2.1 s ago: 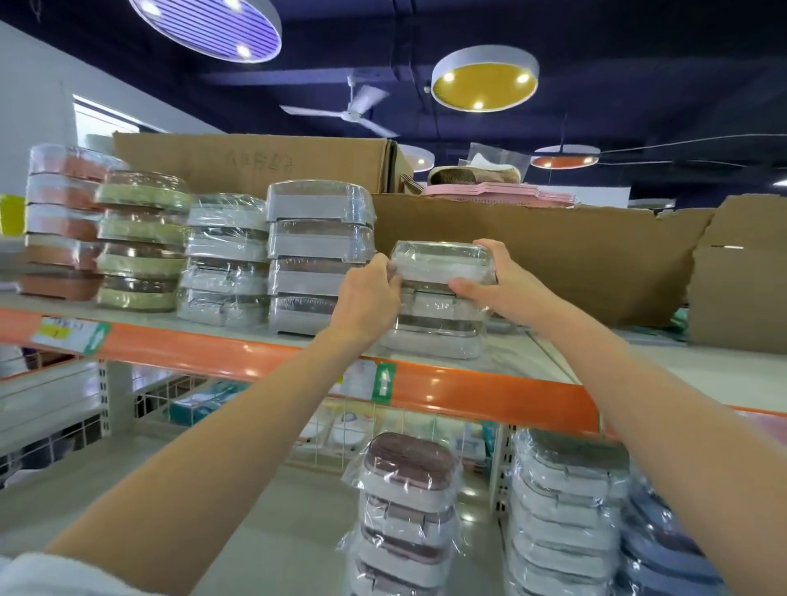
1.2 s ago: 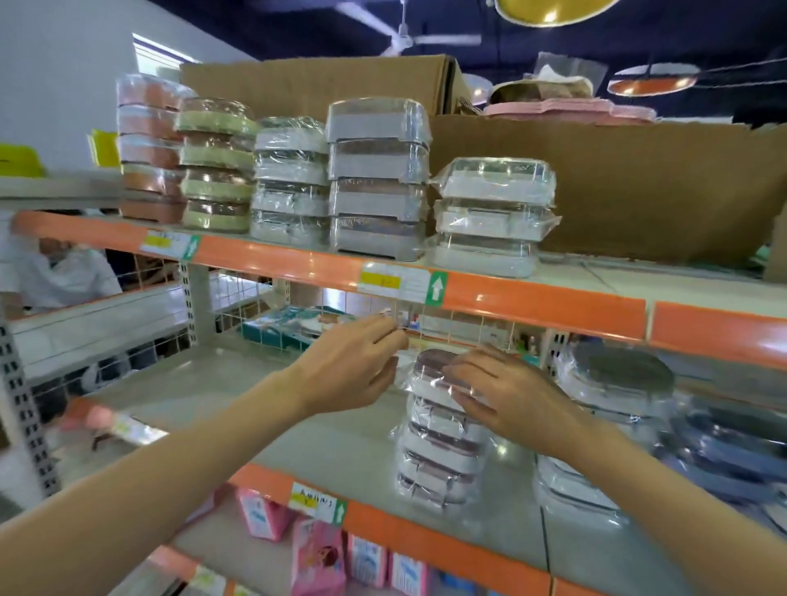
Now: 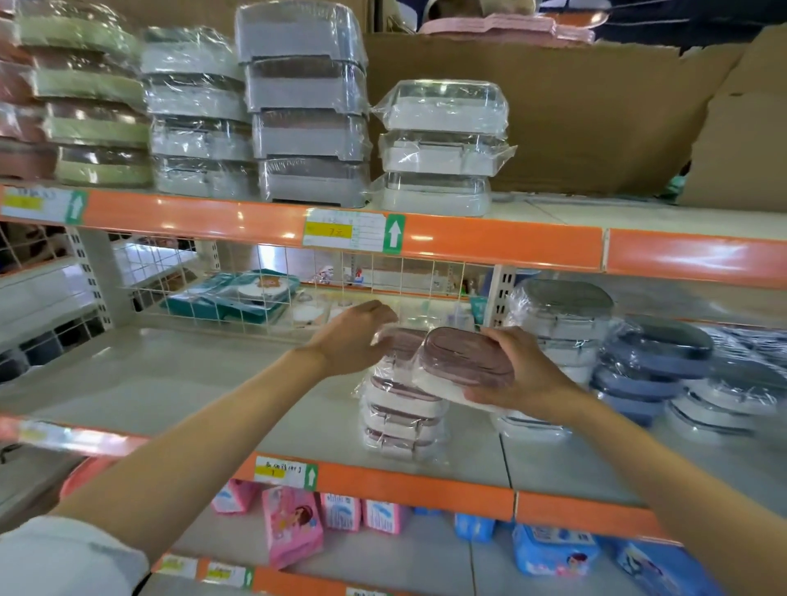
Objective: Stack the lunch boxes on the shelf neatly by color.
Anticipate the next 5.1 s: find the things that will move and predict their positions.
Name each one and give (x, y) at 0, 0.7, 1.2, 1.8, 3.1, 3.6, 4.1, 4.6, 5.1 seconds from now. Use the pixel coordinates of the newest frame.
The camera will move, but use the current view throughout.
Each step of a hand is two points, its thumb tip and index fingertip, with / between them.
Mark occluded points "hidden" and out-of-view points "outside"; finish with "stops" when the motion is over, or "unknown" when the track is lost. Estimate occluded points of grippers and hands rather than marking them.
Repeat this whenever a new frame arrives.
white box with green lid: (435, 194) (435, 194) (435, 194) (435, 194) (435, 194) (435, 194) (435, 194) (435, 194) (454, 191)
white box with mauve lid: (462, 365) (514, 384) (547, 408) (621, 184) (547, 218) stops
white box with mauve lid: (398, 353) (430, 362) (500, 443) (688, 158) (646, 147) (654, 150) (655, 148) (627, 145) (627, 145)
left hand: (388, 333)/(393, 315) (432, 398)/(419, 337) (499, 473)/(420, 354) (629, 201)/(502, 183) (572, 151)/(553, 113) (575, 148)/(543, 125) (548, 151)/(524, 146) (470, 181)/(398, 125) (428, 179)/(389, 156)
right hand: (459, 388)/(474, 324) (515, 423)/(532, 349) (600, 478)/(591, 374) (696, 198)/(682, 152) (637, 177)/(605, 140) (616, 168)/(626, 139) (609, 178)/(617, 133) (568, 141)/(558, 106) (495, 169)/(511, 170)

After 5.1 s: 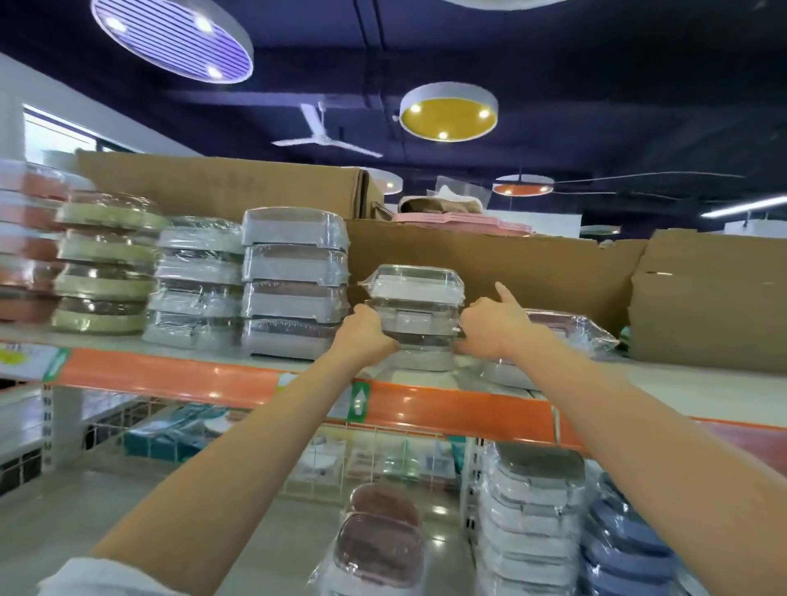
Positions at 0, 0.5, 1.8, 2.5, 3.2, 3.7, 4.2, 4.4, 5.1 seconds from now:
white box with green lid: (416, 320) (397, 321) stops
white box with green lid: (419, 353) (399, 355) stops
white box with mauve lid: (568, 333) (568, 333) (533, 331) (528, 332) stops
white box with mauve lid: (378, 553) (378, 553) (378, 553) (378, 553) (378, 553) (378, 553) (380, 550) (407, 561) outside
left hand: (397, 339)/(363, 317) (374, 342)/(360, 336) (485, 344)/(476, 344) (487, 330)/(476, 330) (421, 516)/(410, 522) (317, 565)/(313, 574) (326, 532)/(325, 543) (353, 542)/(371, 520) outside/(412, 545)
right hand: (456, 333)/(471, 333) (435, 345)/(451, 341) (535, 360)/(557, 304) (528, 347)/(564, 297) (450, 555)/(449, 553) (364, 594)/(386, 503) (371, 595)/(396, 500) outside/(417, 509) outside/(529, 557)

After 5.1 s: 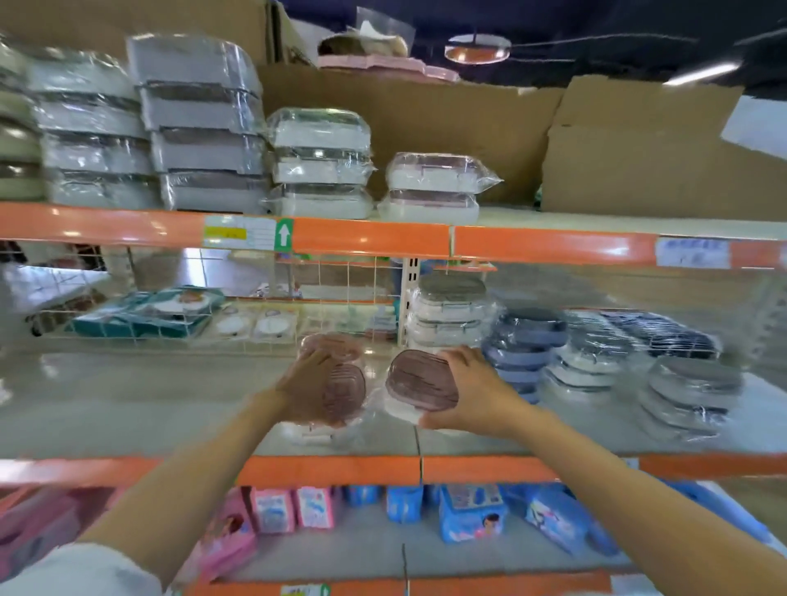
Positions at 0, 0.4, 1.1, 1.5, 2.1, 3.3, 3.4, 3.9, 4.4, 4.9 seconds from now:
white box with mauve lid: (422, 385) (471, 368) (529, 136) (459, 117) (439, 140) stops
white box with mauve lid: (334, 392) (386, 370) (422, 103) (394, 31) (440, 100) stops
left hand: (355, 425)/(351, 360) (419, 418)/(382, 335) (462, 106)/(403, 57) (419, 9)/outside (465, 81)/(452, 81) (418, 120)/(401, 119) (418, 122)/(402, 118) (427, 125)/(400, 117) (438, 148)/(423, 127) (381, 255)/(366, 268)
right hand: (416, 421)/(434, 347) (475, 423)/(480, 335) (515, 149)/(531, 145) (446, 125)/(466, 99) (470, 116)/(487, 78) (468, 115)/(470, 109) (469, 114)/(474, 102) (467, 120)/(470, 120) (489, 145)/(502, 123) (417, 276)/(417, 265)

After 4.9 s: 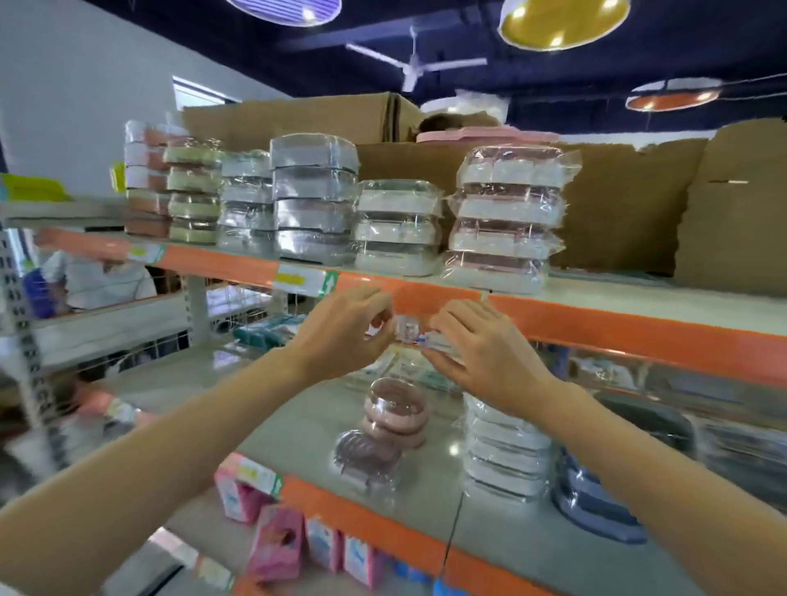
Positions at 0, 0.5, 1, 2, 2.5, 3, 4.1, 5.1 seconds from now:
white box with mauve lid: (366, 458) (366, 458) (357, 456) (418, 482) (524, 324) (536, 114) (521, 131) (519, 131)
left hand: (393, 315)/(381, 325) (345, 405)/(340, 412) (318, 425)/(312, 428) (388, 431)/(386, 429) (453, 266)/(441, 281) (452, 99)/(453, 109) (502, 137)/(484, 157) (460, 216)/(451, 204)
right hand: (424, 342)/(434, 330) (364, 414)/(364, 403) (348, 475)/(377, 424) (407, 529)/(447, 435) (510, 387)/(558, 269) (521, 142)/(567, 59) (528, 142)/(549, 145) (538, 205)/(575, 161)

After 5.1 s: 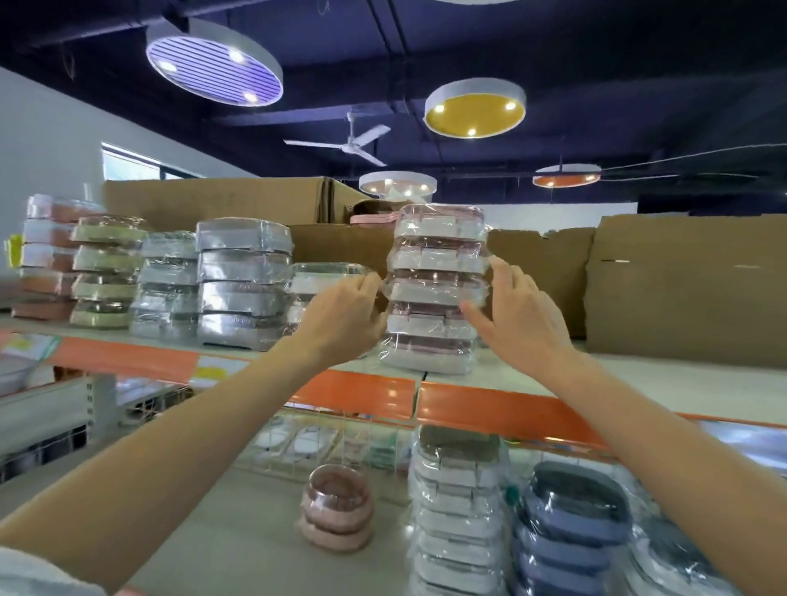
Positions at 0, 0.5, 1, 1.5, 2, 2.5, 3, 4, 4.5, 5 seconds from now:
pink oval box: (337, 494) (337, 494) (337, 494) (331, 493) (341, 495) (331, 570) outside (459, 577) (600, 379) (620, 380)
pink oval box: (336, 532) (336, 532) (336, 532) (336, 532) (336, 532) (344, 515) (333, 539) (295, 537) (450, 360) (581, 332)
left hand: (391, 303)/(382, 291) (329, 363)/(325, 350) (223, 515)/(237, 493) (271, 523)/(282, 500) (291, 500)/(299, 486) (333, 515)/(338, 485) (328, 573)/(339, 507) (269, 572)/(319, 462) (458, 360)/(429, 303) (599, 323)/(535, 289)
right hand: (461, 294)/(489, 254) (339, 367)/(361, 332) (244, 536)/(259, 511) (313, 502)/(340, 464) (309, 507)/(355, 464) (304, 588)/(345, 515) outside/(367, 549) (418, 586)/(470, 574) (574, 368)/(629, 388) (611, 370)/(619, 336)

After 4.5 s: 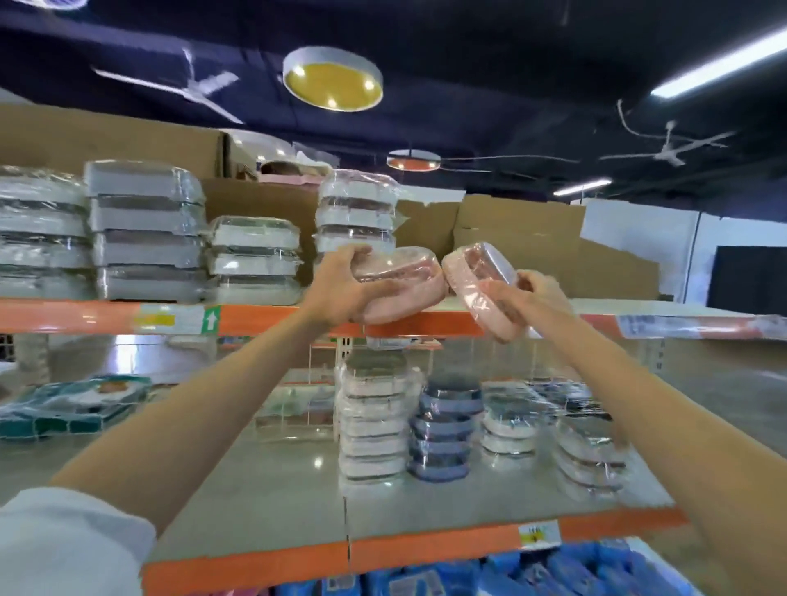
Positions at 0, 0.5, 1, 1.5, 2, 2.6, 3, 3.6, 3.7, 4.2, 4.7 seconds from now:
pink oval box: (486, 289) (485, 302) (487, 300) (477, 302) (475, 300) (473, 299) (442, 297) stops
pink oval box: (398, 284) (464, 269) (475, 268) (479, 270) (475, 268) (470, 268) (440, 266) stops
left hand: (406, 282)/(374, 248) (478, 261)/(435, 242) (489, 259)/(431, 257) (475, 273)/(453, 277) (444, 257)/(438, 267) (462, 283)/(439, 268) (417, 291)/(418, 264) (420, 288)/(414, 261) (422, 282)/(415, 269) (417, 334)/(405, 336) (385, 406)/(378, 388)
right hand: (476, 280)/(500, 292) (481, 293)/(482, 275) (501, 288)/(497, 268) (489, 301)/(485, 276) (496, 269)/(492, 267) (486, 285)/(490, 266) (451, 281)/(456, 264) (456, 278)/(463, 267) (460, 274)/(472, 252) (433, 369)/(430, 355) (399, 397)/(396, 358)

